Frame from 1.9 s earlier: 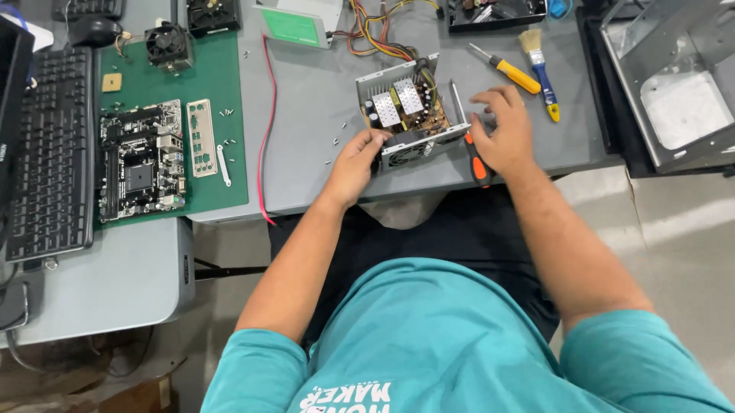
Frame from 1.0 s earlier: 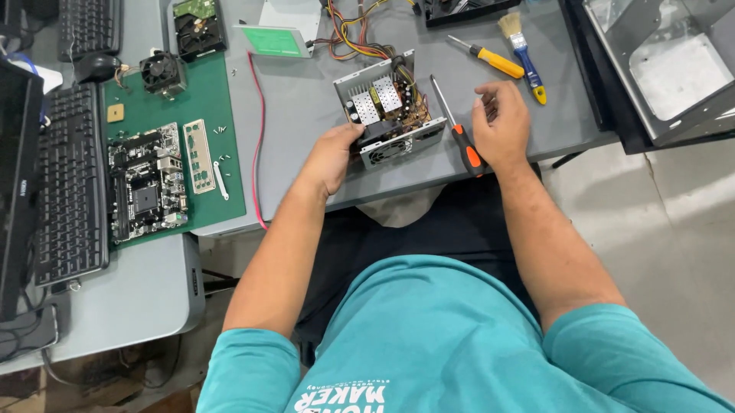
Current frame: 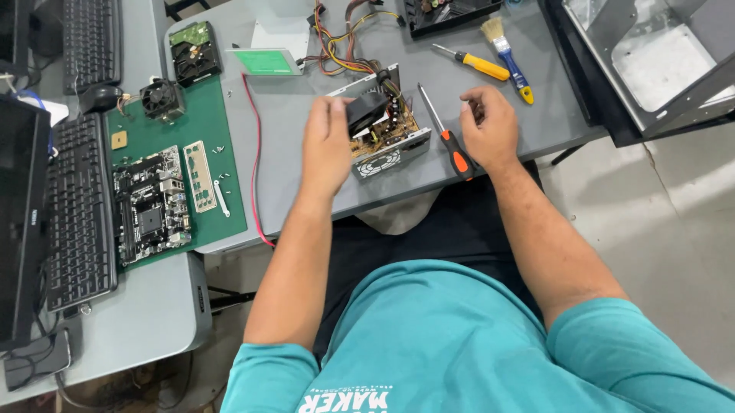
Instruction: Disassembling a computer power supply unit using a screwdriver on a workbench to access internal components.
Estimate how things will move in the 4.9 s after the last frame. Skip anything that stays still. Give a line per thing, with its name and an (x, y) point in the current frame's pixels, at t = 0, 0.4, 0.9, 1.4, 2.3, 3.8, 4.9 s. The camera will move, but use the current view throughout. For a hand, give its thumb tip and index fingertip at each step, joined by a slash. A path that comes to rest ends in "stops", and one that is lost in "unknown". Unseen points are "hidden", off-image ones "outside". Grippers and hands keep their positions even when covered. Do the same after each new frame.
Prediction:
black cooling fan: (365, 111) (402, 80) (480, 115) (490, 85) stops
orange and black screwdriver: (446, 137) (446, 137) (446, 137) (446, 137) (463, 127) (511, 140) (500, 139)
left hand: (335, 99)/(350, 104) (364, 71)/(385, 75) (404, 131)/(416, 139) (346, 157)/(341, 153) (352, 174)/(356, 167) (326, 137)/(322, 137) (303, 127)/(301, 155)
right hand: (469, 103)/(464, 97) (470, 104)/(464, 103) (496, 128)/(497, 120) (510, 125)/(519, 113) (469, 153)/(480, 146) (563, 150)/(544, 138) (541, 149)/(526, 137)

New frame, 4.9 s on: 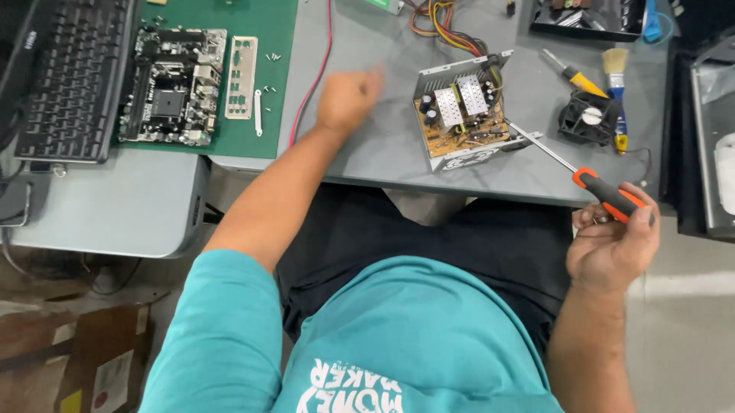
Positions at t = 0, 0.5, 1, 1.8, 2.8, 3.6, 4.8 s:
open power supply unit: (469, 112) (469, 112) (469, 112) (469, 114) (462, 137) stops
orange and black screwdriver: (582, 177) (599, 167) (615, 170) (621, 217) (537, 151) (517, 139) (571, 180)
white plastic strip: (257, 112) (257, 112) (257, 112) (257, 112) (257, 112) (257, 112) (254, 96)
left hand: (380, 72)/(362, 101) outside/(301, 8) outside/(282, 2) (415, 90)/(422, 85) (409, 130)/(413, 122) (399, 135)/(408, 113) (260, 89)/(263, 88)
right hand: (643, 210)/(621, 188) (665, 196)/(642, 179) (693, 186)/(666, 177) (703, 227)/(651, 212) (583, 162)/(600, 140) (570, 138)/(585, 120) (649, 180)/(639, 170)

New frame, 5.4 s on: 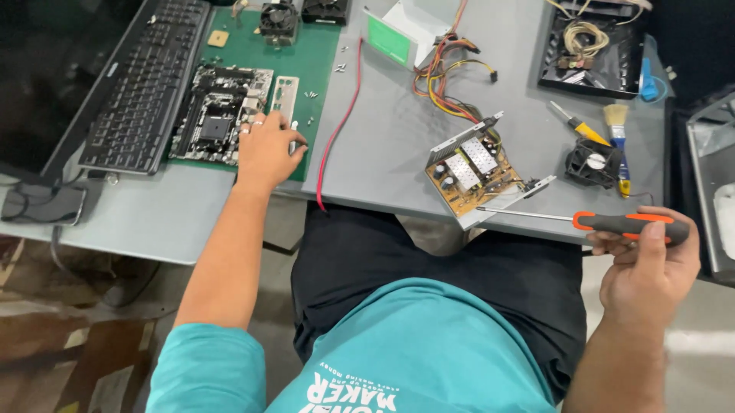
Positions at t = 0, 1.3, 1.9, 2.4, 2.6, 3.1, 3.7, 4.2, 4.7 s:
open power supply unit: (480, 174) (480, 174) (480, 174) (474, 171) (473, 170) (466, 173) stops
orange and black screwdriver: (582, 220) (614, 229) (593, 204) (510, 166) (497, 165) (487, 188) (481, 193) (471, 198) (480, 184)
white plastic strip: (293, 140) (296, 122) stops
left hand: (304, 148)/(300, 148) (295, 142)/(292, 138) (435, 161)/(422, 121) (432, 169)/(432, 153) (422, 177)/(420, 166) (442, 216)/(426, 145) (445, 212)/(421, 153) stops
right hand: (656, 222)/(643, 213) (689, 241)/(668, 234) (682, 217)/(649, 205) (530, 158)/(541, 143) (523, 154)/(530, 144) (503, 164)/(514, 162) (503, 187)/(507, 175) (508, 204)/(482, 187) (486, 194)/(501, 144)

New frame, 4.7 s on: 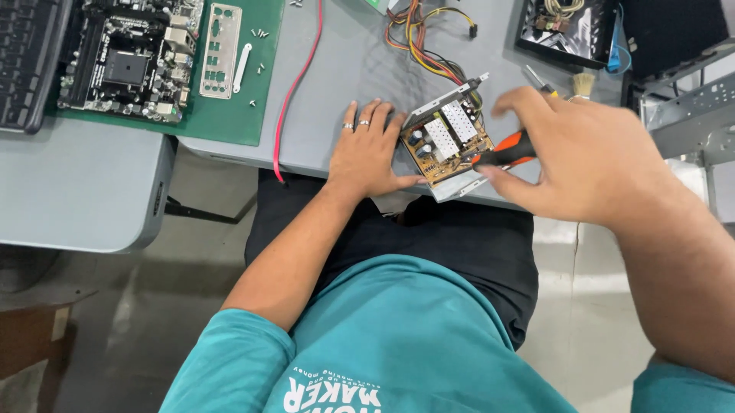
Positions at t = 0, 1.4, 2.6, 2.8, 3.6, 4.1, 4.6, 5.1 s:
open power supply unit: (448, 140) (440, 138) (442, 137) (443, 139) (462, 136) stops
orange and black screwdriver: (482, 159) (477, 174) (482, 179) (423, 231) (387, 256) (561, 229) (615, 242) (612, 237)
left hand: (424, 183)/(401, 114) (434, 193)/(434, 177) (435, 190)/(437, 179) (433, 194)/(436, 182) (439, 188)/(430, 184) (445, 184)/(437, 185) (275, 109)/(275, 107) (295, 26)/(290, 32)
right hand: (491, 171)/(509, 114) (514, 197)/(481, 166) (518, 203)/(499, 157) (484, 210)/(488, 158) (385, 258)/(378, 254) (587, 246)/(618, 221) (669, 246)/(637, 236) (662, 242)/(650, 217)

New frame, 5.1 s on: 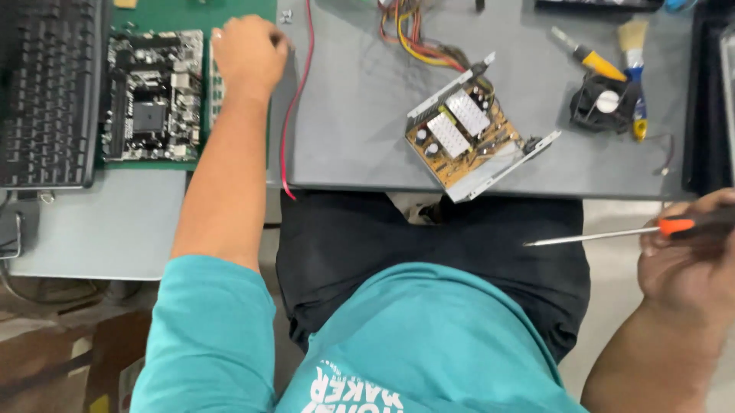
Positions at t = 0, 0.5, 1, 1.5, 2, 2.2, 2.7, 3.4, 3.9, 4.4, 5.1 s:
open power supply unit: (471, 131) (475, 127) (462, 137) (455, 144) (458, 138) (456, 139) (456, 140) (457, 142) (475, 136) (470, 138) (467, 139)
orange and black screwdriver: (670, 227) (645, 181) (440, 110) (415, 110) (412, 106) (413, 108) (413, 109) (418, 108) (416, 109) (405, 107) (409, 111)
left hand: (284, 41)/(281, 48) (414, 162)/(416, 107) (413, 155)/(405, 125) (413, 156)/(405, 126) (413, 154)/(404, 125) (412, 154)/(404, 128) (416, 158)/(402, 129) (416, 158)/(402, 129) (413, 148)/(405, 128) (396, 148)/(405, 128) (397, 149)/(401, 131)
right hand: outside/(724, 198) outside (460, 88)/(480, 69) (429, 87)/(445, 63) (420, 83)/(439, 60) (421, 85)/(440, 63) (421, 86)/(442, 64) (415, 92)/(455, 78) (426, 102)/(427, 71) (414, 108)/(405, 43) (405, 84)/(418, 43)

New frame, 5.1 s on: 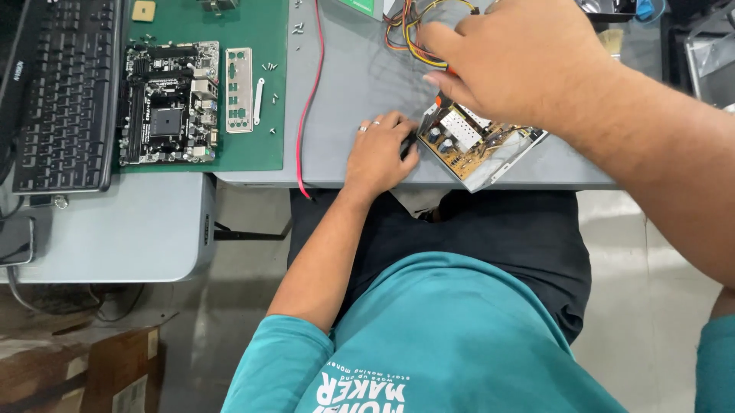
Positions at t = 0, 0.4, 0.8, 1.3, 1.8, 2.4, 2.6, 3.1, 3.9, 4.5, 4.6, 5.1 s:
open power supply unit: (477, 137) (479, 138) (477, 136) (478, 138) (477, 143) (471, 145) (473, 150) (479, 144) (476, 144) (485, 123) stops
orange and black screwdriver: (438, 101) (444, 98) (445, 105) (444, 102) (451, 88) (447, 95) (445, 97) (452, 101) (497, 100) (546, 99) (578, 131) (602, 231)
left hand: (414, 146)/(417, 130) (416, 146)/(416, 129) (415, 146)/(415, 129) (420, 146)/(417, 130) (423, 146)/(419, 126) (424, 145)/(418, 128) (425, 146)/(419, 128) (425, 146)/(420, 129) (425, 147)/(420, 128) (422, 142)/(430, 130) (420, 138)/(427, 127) (414, 129)/(416, 131)
right hand: (435, 76)/(446, 39) (439, 89)/(442, 43) (452, 105)/(412, 47) (472, 108)/(425, 69) (447, 105)/(458, 74) (425, 87)/(460, 53) (468, 104)/(422, 58) (479, 110)/(422, 64) (469, 96)/(465, 88) (596, 112)/(585, 106) (650, 134)/(651, 131) (659, 234)/(666, 232)

